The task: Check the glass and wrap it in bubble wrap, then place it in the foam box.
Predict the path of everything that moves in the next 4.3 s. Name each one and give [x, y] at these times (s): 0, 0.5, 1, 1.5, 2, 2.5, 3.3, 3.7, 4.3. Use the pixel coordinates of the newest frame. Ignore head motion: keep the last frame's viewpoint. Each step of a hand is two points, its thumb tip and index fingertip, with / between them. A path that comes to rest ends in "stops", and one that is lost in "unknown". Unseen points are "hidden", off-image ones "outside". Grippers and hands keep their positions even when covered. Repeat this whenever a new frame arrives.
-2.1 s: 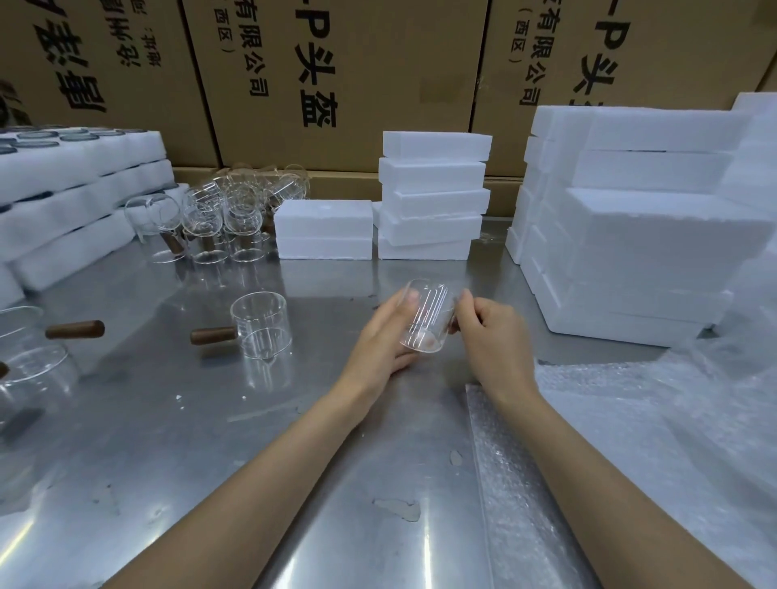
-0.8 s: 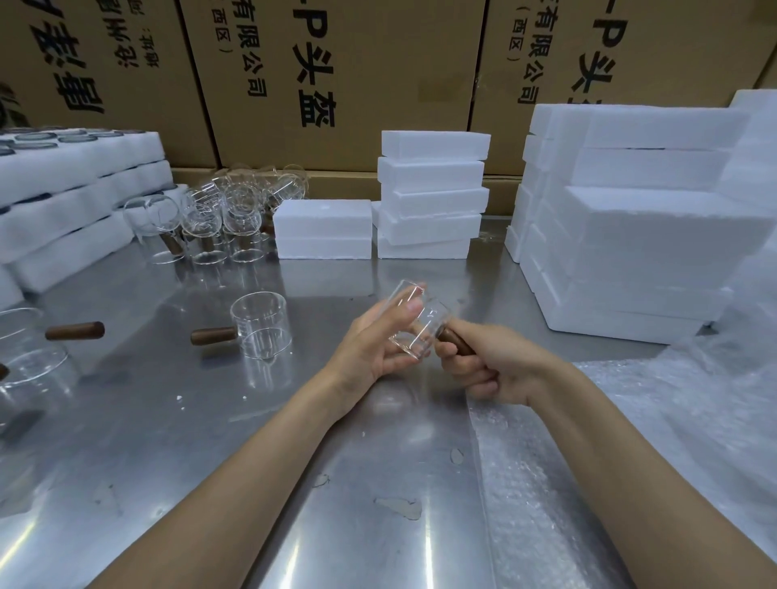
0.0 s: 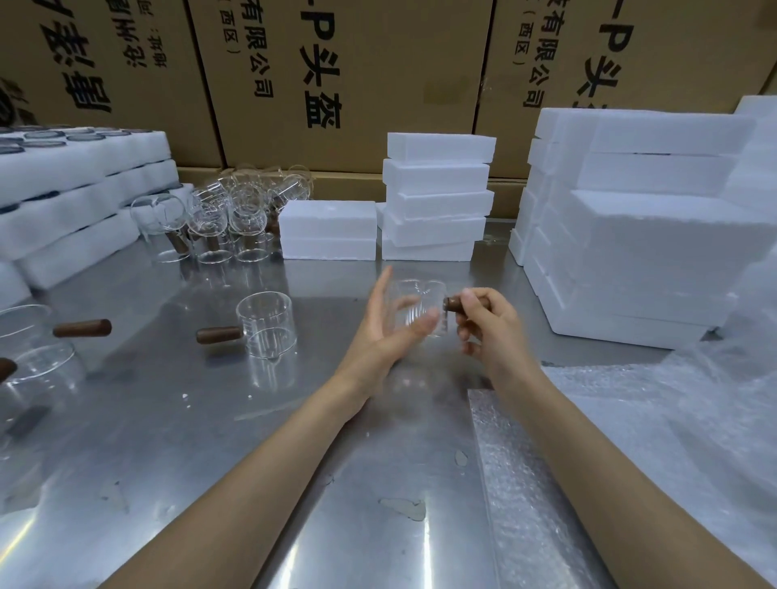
glass cup with wooden handle: [420, 307] [431, 302] [439, 294] [428, 298] [432, 295] [418, 298] [425, 304] [425, 326] [427, 335]
left hand: [445, 317]/[400, 263] [446, 328]/[418, 271] [455, 335]/[402, 245] [422, 323]/[421, 265] [445, 323]/[404, 261] [437, 321]/[410, 253] [428, 323]/[406, 284] [436, 346]/[409, 306] [390, 292]/[378, 283]
right hand: [460, 290]/[453, 302] [475, 275]/[463, 282] [444, 295]/[439, 293] [413, 318]/[445, 278] [441, 300]/[421, 306] [415, 311]/[434, 296] [484, 278]/[477, 286] [483, 304]/[476, 312] [478, 327]/[484, 310]

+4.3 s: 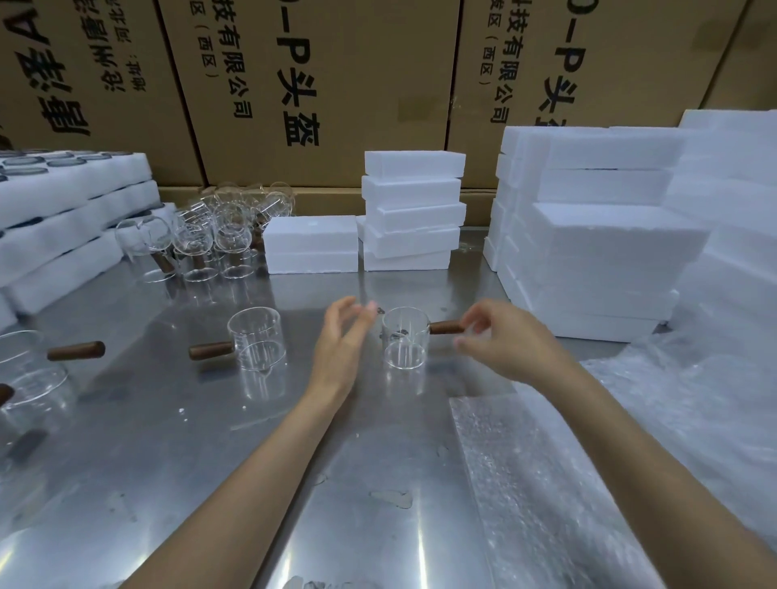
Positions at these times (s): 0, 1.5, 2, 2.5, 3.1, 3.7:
glass cup with wooden handle: [406, 338] [406, 338] [406, 338] [406, 338] [408, 340] [477, 348]
bubble wrap bag: [534, 486] [399, 349] [420, 303] [379, 324] [396, 330] [390, 315]
left hand: [372, 303]/[361, 295] [331, 294]/[335, 297] [443, 362]/[422, 322] [330, 294]/[334, 275] [338, 308]/[345, 314] [341, 351]/[353, 284]
right hand: [454, 331]/[460, 316] [460, 330]/[451, 318] [466, 300]/[449, 321] [483, 301]/[473, 327] [442, 333]/[444, 313] [516, 294]/[505, 315]

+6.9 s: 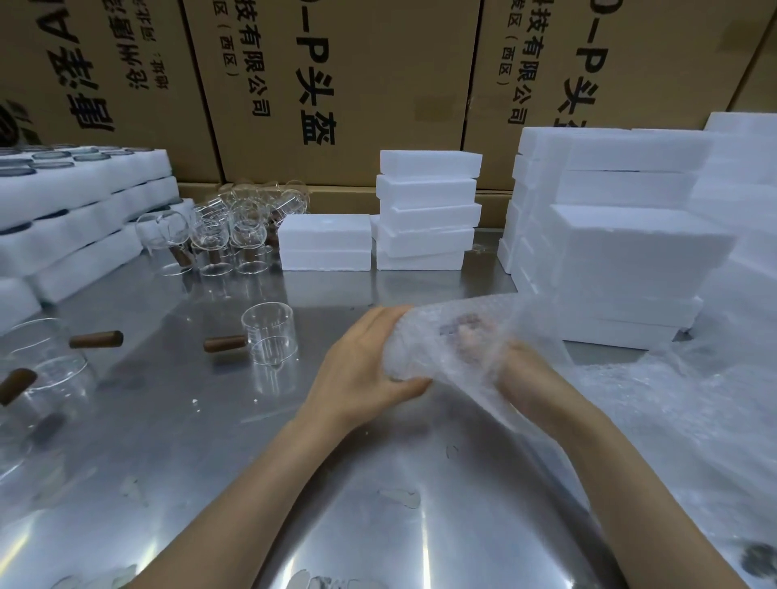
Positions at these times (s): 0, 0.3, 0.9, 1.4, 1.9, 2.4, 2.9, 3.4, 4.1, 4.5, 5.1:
glass cup with wooden handle: [421, 344] [368, 316] [407, 341] [424, 361] [417, 366] [413, 374] [405, 377] [414, 377] [408, 382] [404, 380] [411, 378]
bubble wrap bag: [467, 346] [407, 311] [435, 304] [456, 348] [432, 354] [410, 361] [405, 372] [419, 369] [410, 378] [403, 378] [417, 378]
left hand: [430, 376]/[416, 309] [392, 319]/[370, 317] [420, 363]/[419, 333] [444, 403]/[445, 348] [448, 386]/[429, 321] [428, 350]/[432, 348] [406, 362]/[414, 336] [423, 363]/[390, 385] [423, 366]/[409, 377] [379, 297]/[380, 333] [289, 268]/[290, 271]
right hand: [453, 329]/[442, 326] [500, 294]/[477, 287] [477, 307]/[469, 300] [480, 322]/[479, 322] [441, 343]/[436, 336] [420, 341]/[412, 331] [436, 365]/[412, 368] [445, 370]/[420, 343] [433, 398]/[416, 384] [437, 405]/[422, 397] [390, 274]/[381, 264]

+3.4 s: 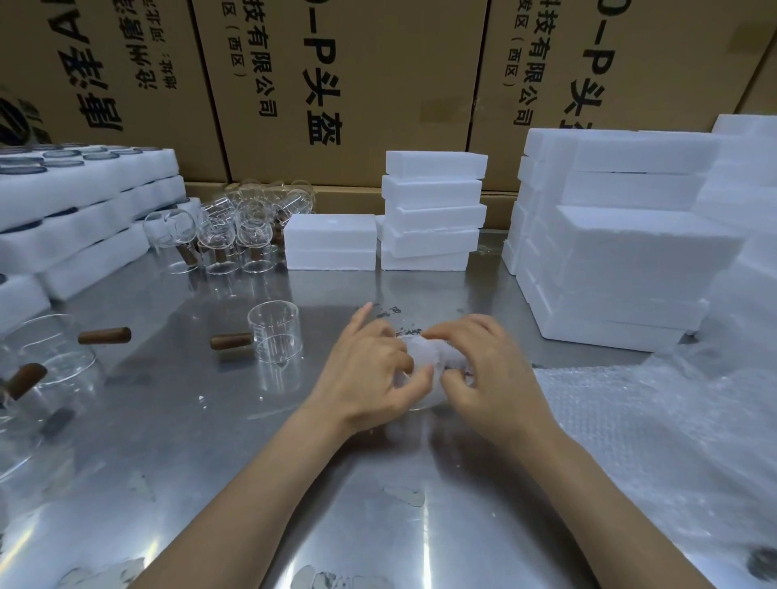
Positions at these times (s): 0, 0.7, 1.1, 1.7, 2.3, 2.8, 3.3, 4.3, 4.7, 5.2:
bubble wrap bag: [424, 368] [414, 377] [407, 378] [422, 377] stops
white foam box lid: [330, 232] [330, 232] [330, 232] [330, 232] [330, 232] [330, 232] [339, 237] [420, 283] [429, 284] [423, 236]
white foam box base: [330, 260] [330, 260] [330, 260] [330, 260] [330, 256] [327, 257] [338, 264] [412, 319] [409, 308] [409, 308]
left hand: [428, 362]/[395, 384] [428, 365]/[414, 376] [385, 296]/[386, 332] [294, 267]/[296, 270] [290, 269]/[292, 252] [288, 268]/[292, 247] [283, 281]/[298, 281] [332, 293]/[329, 318] [418, 309]/[416, 247] [418, 269]/[413, 227]
right hand: [450, 369]/[425, 342] [437, 397]/[420, 383] [441, 404]/[427, 396] [395, 273]/[386, 264] [370, 269]/[368, 255] [372, 266]/[366, 257] [389, 277]/[377, 262] [485, 334]/[477, 324] [479, 326]/[472, 354] [464, 349]/[463, 357]

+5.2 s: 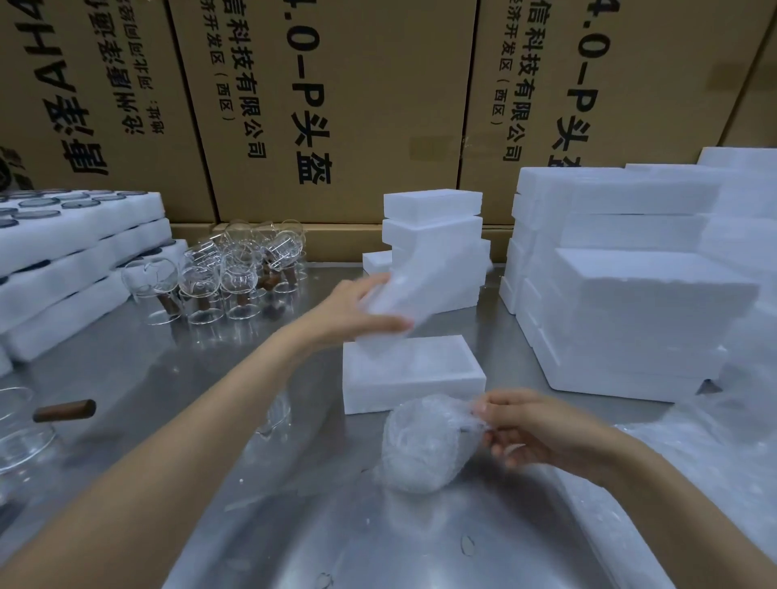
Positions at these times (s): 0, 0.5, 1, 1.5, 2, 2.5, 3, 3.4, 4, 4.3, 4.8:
glass cup with wooden handle: [425, 444] [392, 337] [383, 354] hidden hidden hidden hidden hidden hidden hidden hidden
bubble wrap bag: [429, 442] [396, 334] [386, 349] hidden hidden hidden hidden hidden hidden hidden hidden
white foam box lid: [419, 289] [368, 233] [388, 260] [427, 337] [415, 345] [412, 346] [512, 230] [692, 186] [682, 209] stops
white foam box base: [412, 373] [412, 373] [412, 373] [412, 373] [412, 373] [408, 396] [526, 295] [699, 236] [681, 257] [678, 259] [684, 265]
left hand: [415, 324]/[408, 276] [371, 270]/[365, 243] [386, 290]/[386, 253] [409, 360]/[413, 297] [393, 377]/[403, 315] [398, 334]/[348, 335] [447, 222]/[457, 233] [606, 164]/[611, 199] [603, 186]/[619, 207] [595, 194]/[608, 206] [384, 361]/[341, 305]
right hand: [469, 415]/[468, 424] [435, 312]/[431, 324] [425, 342]/[427, 353] [487, 311]/[467, 319] [463, 334]/[472, 324] [465, 334]/[472, 317] [596, 214]/[606, 184] outside/[772, 168] [754, 191]/[731, 207] [752, 193]/[738, 208] outside

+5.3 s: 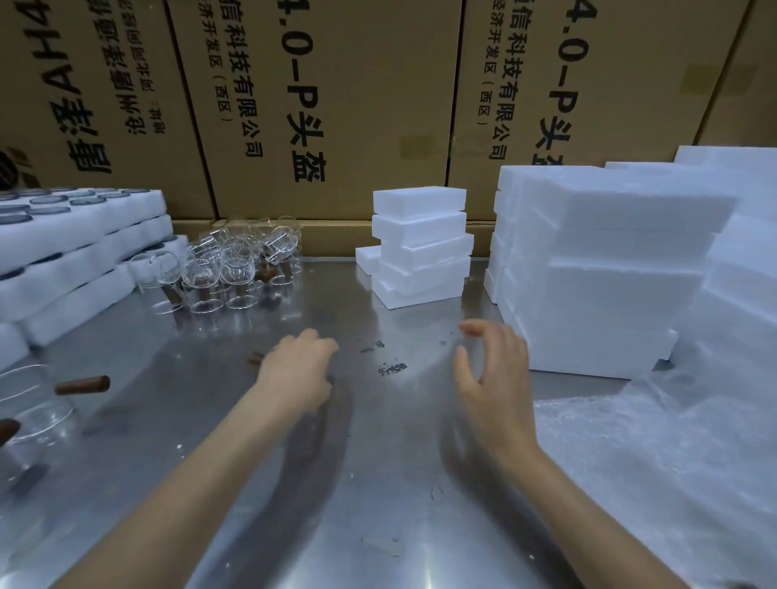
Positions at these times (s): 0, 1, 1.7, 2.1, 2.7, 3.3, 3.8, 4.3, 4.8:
glass cup with wooden handle: [295, 361] [385, 370] [407, 374] [394, 397] [415, 380] [420, 382] [420, 379] [416, 381] [410, 388]
left hand: [322, 376]/[334, 344] [356, 333]/[411, 381] [390, 350]/[406, 346] [396, 347]/[393, 362] [436, 410]/[417, 355] [407, 357]/[414, 357] [437, 390]/[419, 365] [385, 348]/[410, 342] [446, 391]/[408, 355]
right hand: [460, 350]/[458, 328] [414, 369]/[410, 395] [451, 355]/[449, 415] [436, 359]/[429, 412] [465, 357]/[466, 414] [464, 359]/[468, 413] [466, 353]/[457, 392] [446, 368]/[438, 417] [443, 376]/[441, 428]

